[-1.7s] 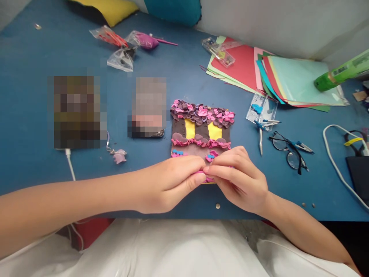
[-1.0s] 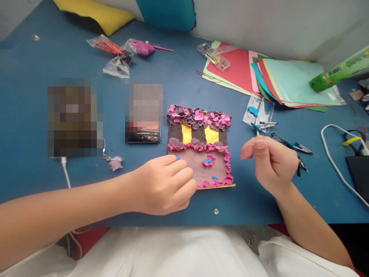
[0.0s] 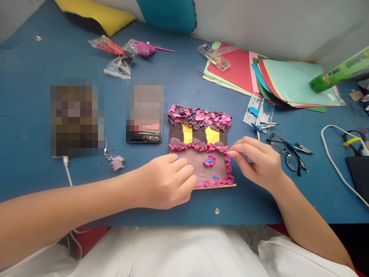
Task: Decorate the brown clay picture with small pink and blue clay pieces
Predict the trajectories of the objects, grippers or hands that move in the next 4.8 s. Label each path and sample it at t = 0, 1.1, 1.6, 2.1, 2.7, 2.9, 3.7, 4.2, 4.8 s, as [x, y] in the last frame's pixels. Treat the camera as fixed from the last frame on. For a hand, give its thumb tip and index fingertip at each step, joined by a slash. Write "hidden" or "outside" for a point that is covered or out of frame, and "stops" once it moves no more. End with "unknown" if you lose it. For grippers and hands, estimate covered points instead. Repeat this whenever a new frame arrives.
left hand: [193, 183]/[180, 188] [193, 183]/[179, 187] [193, 184]/[179, 187] [192, 183]/[180, 187] [192, 183]/[178, 187] [192, 184]/[179, 188] [192, 183]/[179, 187] [203, 209]/[194, 208] [200, 235]/[177, 231]
right hand: [231, 152]/[230, 158] [221, 155]/[222, 161] [220, 151]/[220, 156] [221, 153]/[219, 151] [219, 151]/[218, 150] [220, 152]/[218, 152] [220, 149]/[217, 146] [214, 215]/[213, 218] [218, 215]/[222, 208]

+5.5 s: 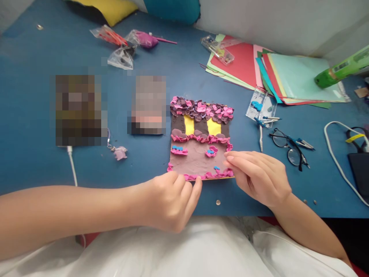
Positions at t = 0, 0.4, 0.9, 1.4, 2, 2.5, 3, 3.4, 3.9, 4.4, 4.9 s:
left hand: [195, 196]/[200, 185] [196, 206]/[202, 192] [195, 202]/[201, 189] [193, 206]/[200, 190] [192, 206]/[200, 189] [193, 205]/[200, 190] [193, 205]/[201, 189] [193, 204]/[201, 189] [193, 204]/[200, 189] [202, 215]/[201, 199] [203, 202]/[223, 169]
right hand: [230, 165]/[225, 167] [216, 165]/[229, 178] [224, 154]/[222, 159] [214, 164]/[214, 168] [213, 169]/[215, 178] [204, 175]/[202, 181] [205, 176]/[201, 180] [205, 179]/[205, 183] [210, 176]/[204, 180] [211, 184]/[206, 183] [206, 196]/[201, 191]

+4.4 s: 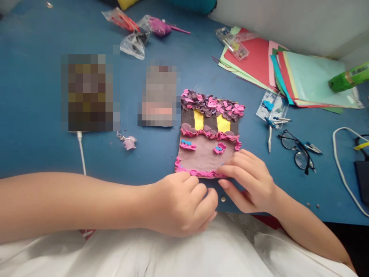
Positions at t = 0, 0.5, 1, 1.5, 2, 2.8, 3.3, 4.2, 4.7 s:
pink clay lump: hidden [211, 189] [216, 202] [216, 193] [219, 201] [205, 172] [196, 153] hidden hidden
left hand: [212, 209]/[210, 194] [216, 197]/[239, 165] [230, 221]/[246, 182] [224, 206]/[241, 190] [220, 204]/[217, 206] [214, 180]/[225, 186] [206, 139]/[206, 159] [209, 156]/[201, 183] [207, 199]/[192, 193]
right hand: [222, 180]/[217, 179] [218, 191]/[212, 186] [227, 216]/[211, 193] [240, 209]/[221, 192] [231, 212]/[225, 202] [252, 169]/[252, 171] [250, 159]/[244, 157] [239, 154]/[246, 168] [236, 148]/[253, 154]

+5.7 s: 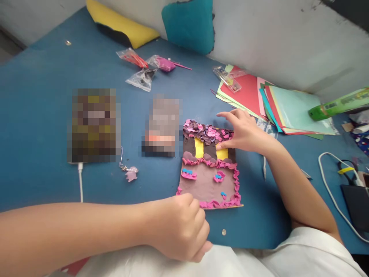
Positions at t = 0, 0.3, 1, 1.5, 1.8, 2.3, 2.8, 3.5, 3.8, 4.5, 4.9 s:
left hand: [211, 238]/[191, 232] [210, 239]/[191, 232] [210, 242]/[191, 232] [214, 247]/[198, 239] [207, 201]/[219, 193] [213, 202]/[224, 190] [206, 202]/[215, 206] [209, 215]/[207, 210] stops
right hand: [214, 147]/[216, 117] [213, 147]/[213, 118] [240, 152]/[225, 142] [235, 153]/[223, 147] [242, 170]/[232, 169] [218, 203]/[217, 209] [247, 173]/[247, 178] [238, 177]/[261, 197] [236, 171]/[249, 171] [238, 151]/[227, 147] [237, 157]/[230, 150]

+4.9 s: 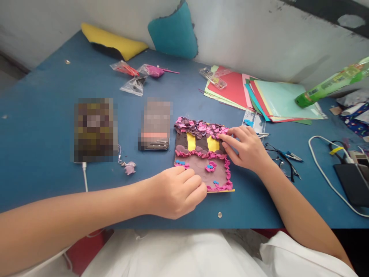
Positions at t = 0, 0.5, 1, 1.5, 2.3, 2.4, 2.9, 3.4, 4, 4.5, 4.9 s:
pink clay lump: hidden [196, 185] [196, 192] hidden hidden hidden hidden hidden hidden hidden hidden
left hand: [199, 193]/[197, 191] [195, 187]/[212, 180] [204, 200]/[223, 179] [195, 183]/[211, 181] [198, 191]/[203, 188] [199, 189]/[201, 186] [196, 184]/[200, 183] stops
right hand: [224, 144]/[218, 138] [212, 187]/[213, 181] [214, 204]/[202, 199] [245, 147]/[239, 149] [226, 147]/[230, 149] [228, 146]/[233, 151] [226, 147]/[235, 156] [223, 148]/[228, 144] [227, 144]/[225, 136] [224, 144]/[223, 134] [223, 145]/[222, 136]

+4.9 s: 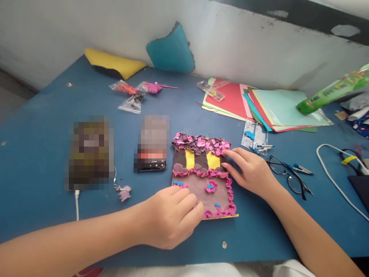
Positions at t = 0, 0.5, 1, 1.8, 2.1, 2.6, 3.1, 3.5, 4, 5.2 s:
pink clay lump: hidden hidden hidden [202, 226] [202, 240] [200, 238] [193, 209] [192, 212] hidden hidden
left hand: [195, 215]/[199, 212] [194, 214]/[197, 212] [196, 215]/[196, 214] [203, 230]/[214, 218] [207, 256]/[204, 240] [209, 250]/[202, 238] [200, 211]/[204, 207] [199, 220]/[189, 220] [200, 221]/[194, 224] [197, 220]/[190, 226]
right hand: [224, 163]/[222, 153] [223, 164]/[220, 155] [227, 164]/[226, 160] [214, 238]/[206, 222] [220, 263]/[207, 243] [218, 246]/[218, 236] [219, 207]/[219, 206] [225, 205]/[225, 200] [246, 162]/[242, 162] [245, 163]/[232, 158]

